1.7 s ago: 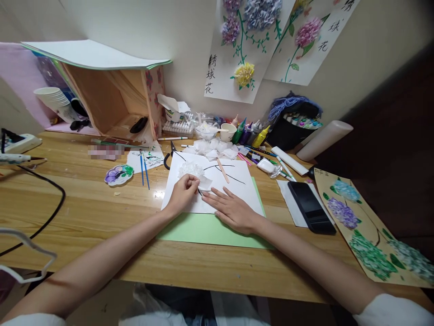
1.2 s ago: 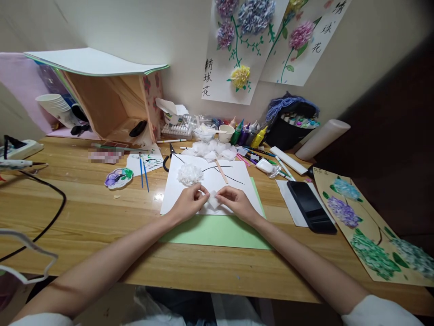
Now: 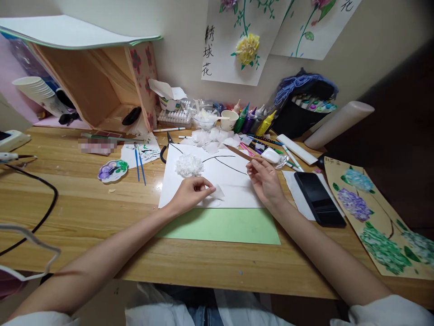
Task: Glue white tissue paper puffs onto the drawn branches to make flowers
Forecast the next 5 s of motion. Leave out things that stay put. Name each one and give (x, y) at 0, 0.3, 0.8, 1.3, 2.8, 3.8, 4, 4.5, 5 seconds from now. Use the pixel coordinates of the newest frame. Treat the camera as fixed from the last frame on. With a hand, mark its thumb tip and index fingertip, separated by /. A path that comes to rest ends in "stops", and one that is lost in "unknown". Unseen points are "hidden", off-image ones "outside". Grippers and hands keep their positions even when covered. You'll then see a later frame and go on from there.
wooden craft stick: (243, 155) (236, 173) (237, 178) (232, 182) (229, 188) (229, 180) (230, 179) (230, 186) (231, 186)
right hand: (252, 162)/(251, 162) (244, 170)/(247, 175) (252, 164)/(244, 174) (246, 172)/(236, 180) (235, 184)/(228, 190) (240, 167)/(233, 177) (241, 167)/(233, 177) (238, 181)/(229, 188) (244, 182)/(234, 188)

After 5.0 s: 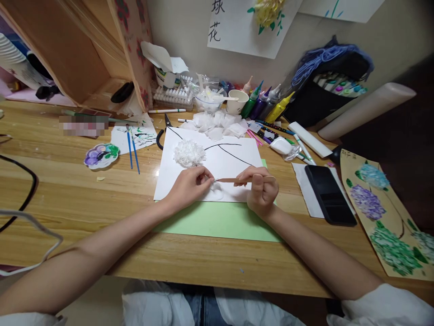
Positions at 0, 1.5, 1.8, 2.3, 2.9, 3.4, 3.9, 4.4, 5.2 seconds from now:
wooden craft stick: (239, 180) (238, 178) (237, 183) (251, 161) (249, 159) (247, 159) (247, 159) (247, 162) (236, 190)
white tissue paper piece: hidden hidden hidden hidden hidden (213, 126) (217, 123) (211, 186) (211, 186)
left hand: (213, 180)/(213, 182) (212, 175)/(212, 182) (212, 177)/(212, 182) (210, 175)/(213, 179) (214, 133)/(215, 129) (215, 128)/(213, 126) (215, 122)/(216, 125) (209, 175)/(206, 180) (208, 177)/(207, 181)
right hand: (254, 176)/(240, 181) (251, 171)/(238, 179) (243, 180)/(232, 186) (272, 149)/(257, 159) (269, 145)/(257, 153) (269, 145)/(256, 154) (267, 146)/(255, 155) (268, 147)/(257, 156) (240, 195)/(229, 192)

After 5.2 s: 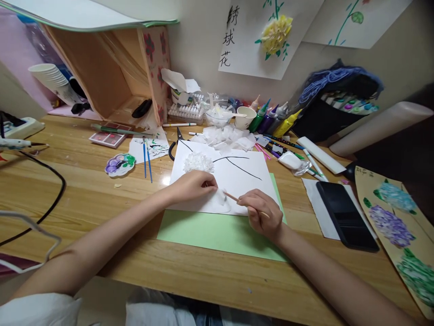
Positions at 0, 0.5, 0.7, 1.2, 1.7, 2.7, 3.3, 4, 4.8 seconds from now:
wooden craft stick: (244, 204) (238, 209) (238, 209) (243, 199) (244, 199) (246, 194) (247, 188) (246, 192) (246, 193)
left hand: (216, 189)/(216, 193) (219, 190)/(217, 192) (219, 190)/(218, 193) (219, 190)/(219, 193) (219, 189)/(220, 193) (221, 189)/(220, 191) (221, 188)/(222, 190) (222, 188)/(223, 188) (222, 187)/(224, 187)
right hand: (248, 209)/(238, 205) (242, 218)/(231, 215) (242, 214)/(232, 213) (248, 199)/(240, 203) (248, 198)/(239, 202) (254, 191)/(243, 197) (257, 180)/(245, 191) (253, 186)/(241, 194) (252, 188)/(241, 196)

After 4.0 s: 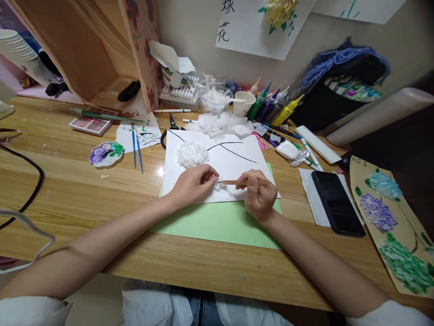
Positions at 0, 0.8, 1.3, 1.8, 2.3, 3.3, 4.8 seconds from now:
wooden craft stick: (242, 183) (243, 183) (260, 166) (249, 167) (251, 166) (256, 171) (248, 172)
white tissue paper piece: hidden hidden hidden hidden (224, 129) (230, 141) (214, 185)
left hand: (217, 179)/(218, 179) (217, 177)/(220, 177) (213, 172)/(216, 173) (216, 133)/(215, 127) (229, 126)/(224, 128) (242, 132)/(231, 136) (202, 179)/(201, 186)
right hand: (249, 176)/(237, 185) (248, 179)/(237, 186) (283, 155)/(265, 165) (269, 153)/(256, 163) (272, 153)/(259, 162) (275, 155)/(264, 167) (260, 161)/(248, 172)

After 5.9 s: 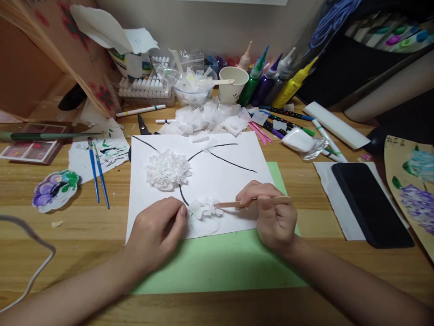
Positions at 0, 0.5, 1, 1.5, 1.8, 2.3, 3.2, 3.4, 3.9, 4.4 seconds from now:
wooden craft stick: (251, 203) (260, 199) (251, 200) (256, 200) (250, 176) (251, 176) (228, 255) (225, 268) (243, 245) (237, 238)
white tissue paper piece: hidden hidden hidden hidden hidden hidden (177, 246) (180, 243) (199, 224) (193, 238)
left hand: (183, 212)/(184, 223) (183, 211)/(183, 222) (184, 211)/(184, 222) (184, 209)/(182, 222) (180, 206)/(180, 217) (198, 138)/(197, 135) (177, 247)/(182, 242) (178, 241)/(183, 238) (191, 227)/(196, 226) (189, 243)/(194, 239)
right hand: (261, 197)/(241, 207) (282, 192)/(255, 203) (262, 191)/(242, 203) (279, 184)/(254, 198) (276, 159)/(257, 169) (279, 160)/(258, 168) (238, 266)/(216, 259) (225, 272)/(206, 262) (254, 249)/(233, 245) (244, 240)/(226, 239)

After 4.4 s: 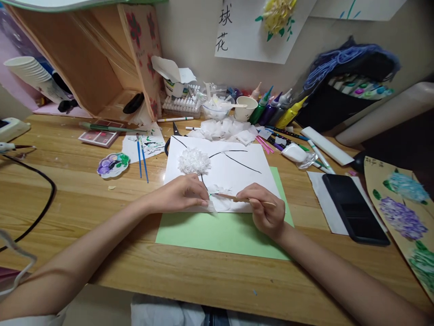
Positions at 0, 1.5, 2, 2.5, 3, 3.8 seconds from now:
white tissue paper piece: (212, 204) (217, 193) stops
left hand: (210, 205)/(212, 207) (213, 188)/(215, 189) (210, 187)/(213, 189) (210, 187)/(214, 189) (210, 189)/(214, 188) (215, 189)/(218, 191)
right hand: (250, 200)/(238, 200) (244, 207)/(235, 205) (250, 193)/(239, 198) stops

